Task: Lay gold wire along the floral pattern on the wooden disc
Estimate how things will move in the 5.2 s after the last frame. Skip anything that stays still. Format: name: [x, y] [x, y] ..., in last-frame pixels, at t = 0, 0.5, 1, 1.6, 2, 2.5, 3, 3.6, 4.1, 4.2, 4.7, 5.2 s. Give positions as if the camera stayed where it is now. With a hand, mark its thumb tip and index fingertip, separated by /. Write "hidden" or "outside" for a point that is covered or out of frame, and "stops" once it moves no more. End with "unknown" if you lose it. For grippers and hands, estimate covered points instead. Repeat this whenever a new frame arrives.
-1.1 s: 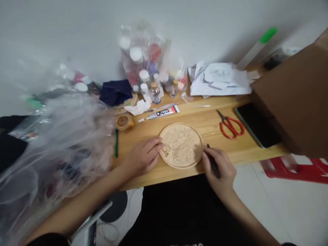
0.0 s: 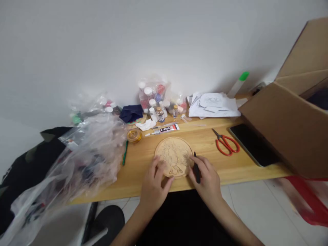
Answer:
black tweezers: [197, 168] [203, 166] [203, 167] [200, 167] [195, 167] [191, 169] [191, 169] [197, 165] [201, 163] [203, 164] [199, 166] [190, 168]
left hand: [170, 174]/[167, 164] [170, 170]/[170, 163] [173, 178]/[178, 172] [172, 178]/[180, 174] [173, 177]/[179, 174] [174, 178]/[178, 170] [175, 177]/[178, 169] [178, 187]/[179, 169] [193, 189]/[183, 169] [196, 190]/[184, 169] [201, 189]/[183, 166] [199, 187]/[184, 169]
right hand: [191, 166]/[190, 158] [195, 163]/[196, 156] [197, 164]/[197, 156] [191, 166]/[192, 163] [188, 169]/[187, 161] [185, 169]/[181, 164] [185, 170]/[182, 165] [190, 167]/[186, 159] [194, 163]/[191, 157] [195, 164]/[192, 157] [192, 165]/[188, 162] [184, 167]/[181, 168]

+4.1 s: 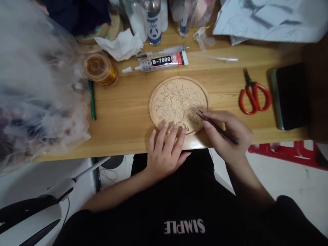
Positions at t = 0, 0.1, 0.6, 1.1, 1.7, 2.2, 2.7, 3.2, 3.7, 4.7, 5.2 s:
black tweezers: [217, 127] [219, 129] [216, 132] [198, 133] [195, 131] [196, 132] [195, 129] [191, 128] [192, 123] [195, 113] [192, 111]
left hand: [193, 153]/[184, 129] [195, 153]/[184, 129] [202, 152]/[184, 126] [201, 151]/[184, 128] [200, 149]/[184, 128] [200, 149]/[184, 128] [198, 148]/[184, 127] [198, 149]/[184, 128] [194, 148]/[184, 125] [201, 150]/[184, 126] [201, 150]/[186, 126]
right hand: [203, 124]/[203, 116] [205, 125]/[206, 117] [201, 129]/[199, 125] [187, 130]/[183, 131] [186, 129]/[181, 131] [185, 129]/[180, 130] [184, 128]/[179, 129] [182, 127]/[178, 129] unknown

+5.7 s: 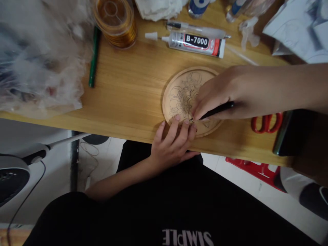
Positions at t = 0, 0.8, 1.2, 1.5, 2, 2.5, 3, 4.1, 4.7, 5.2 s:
black tweezers: [212, 112] [211, 113] [211, 112] [208, 110] [215, 108] [219, 118] [246, 127] [211, 143] [210, 139] [211, 139]
thin gold wire strand: hidden hidden hidden hidden [234, 130] [227, 135] hidden [263, 141] [263, 136] [262, 133]
left hand: [203, 152]/[195, 126] [204, 152]/[196, 126] [202, 152]/[195, 126] [203, 153]/[194, 126] [202, 151]/[194, 127] [202, 153]/[194, 126] [199, 153]/[195, 126] [189, 149]/[186, 122] [188, 147]/[186, 122] [187, 144]/[186, 122]
right hand: [207, 123]/[193, 122] [204, 124]/[191, 124] [201, 121]/[191, 123] [200, 120]/[192, 120] [204, 117]/[194, 119] [206, 125]/[197, 123] [221, 122]/[216, 120] [201, 134]/[196, 132] [198, 132]/[194, 128] [199, 132]/[195, 128]

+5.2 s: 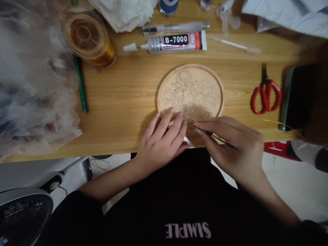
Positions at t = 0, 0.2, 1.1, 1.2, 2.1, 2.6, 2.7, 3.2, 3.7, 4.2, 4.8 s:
black tweezers: [213, 136] [214, 136] [215, 134] [215, 135] [223, 132] [225, 135] [224, 135] [222, 135] [218, 135] [216, 135] [210, 139]
thin gold wire strand: [263, 120] [263, 119] [259, 89] [259, 90] [256, 80] [249, 81] [250, 80] [251, 80] [251, 78] [250, 85] [268, 119]
right hand: [200, 131]/[195, 128] [200, 130]/[194, 128] [203, 132]/[196, 131] [204, 131]/[196, 131] [208, 130]/[199, 129] [209, 132]/[205, 129] [209, 132]/[205, 129] [206, 132]/[204, 129] [205, 131]/[201, 130] [203, 130]/[199, 128] [199, 131]/[195, 127]

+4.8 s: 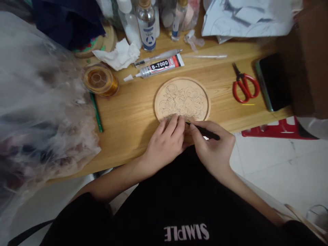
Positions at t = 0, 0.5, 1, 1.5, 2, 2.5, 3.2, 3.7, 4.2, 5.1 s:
black tweezers: [203, 131] [218, 110] [201, 112] [200, 111] [199, 111] [198, 110] [200, 111] [200, 113] [199, 111] [199, 108]
thin gold wire strand: [241, 105] [223, 113] [207, 119] [210, 117] [209, 116] [211, 119] [209, 120] [207, 121] [210, 120] [206, 127]
left hand: [189, 139]/[184, 121] [188, 141]/[184, 125] [195, 141]/[187, 125] [194, 140]/[186, 125] [193, 139]/[187, 126] [193, 138]/[186, 126] [193, 138]/[186, 126] [191, 138]/[187, 125] stops
right hand: [194, 127]/[190, 124] [209, 117]/[201, 121] [197, 121]/[189, 127] [195, 121]/[190, 125] [197, 120]/[189, 124] [194, 119]/[188, 124] [195, 122]/[189, 125] [196, 122]/[190, 128] unknown

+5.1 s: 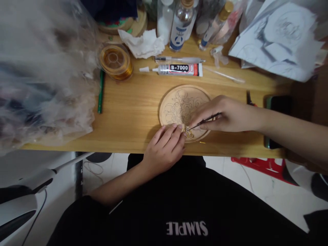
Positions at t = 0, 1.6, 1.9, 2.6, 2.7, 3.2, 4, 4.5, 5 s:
black tweezers: [203, 122] [233, 144] [226, 158] [205, 143] [204, 143] [205, 141] [203, 146] stops
thin gold wire strand: [204, 143] [201, 132] [200, 137] [243, 156] [243, 156] [242, 151] [241, 142] [234, 139] [233, 138]
right hand: [196, 128]/[188, 131] [215, 141]/[212, 136] [206, 148]/[203, 142] [195, 137]/[192, 138] [195, 137]/[192, 137] [196, 135]/[191, 138] [195, 138]/[190, 140] [196, 141]/[191, 137] [197, 140]/[192, 137]

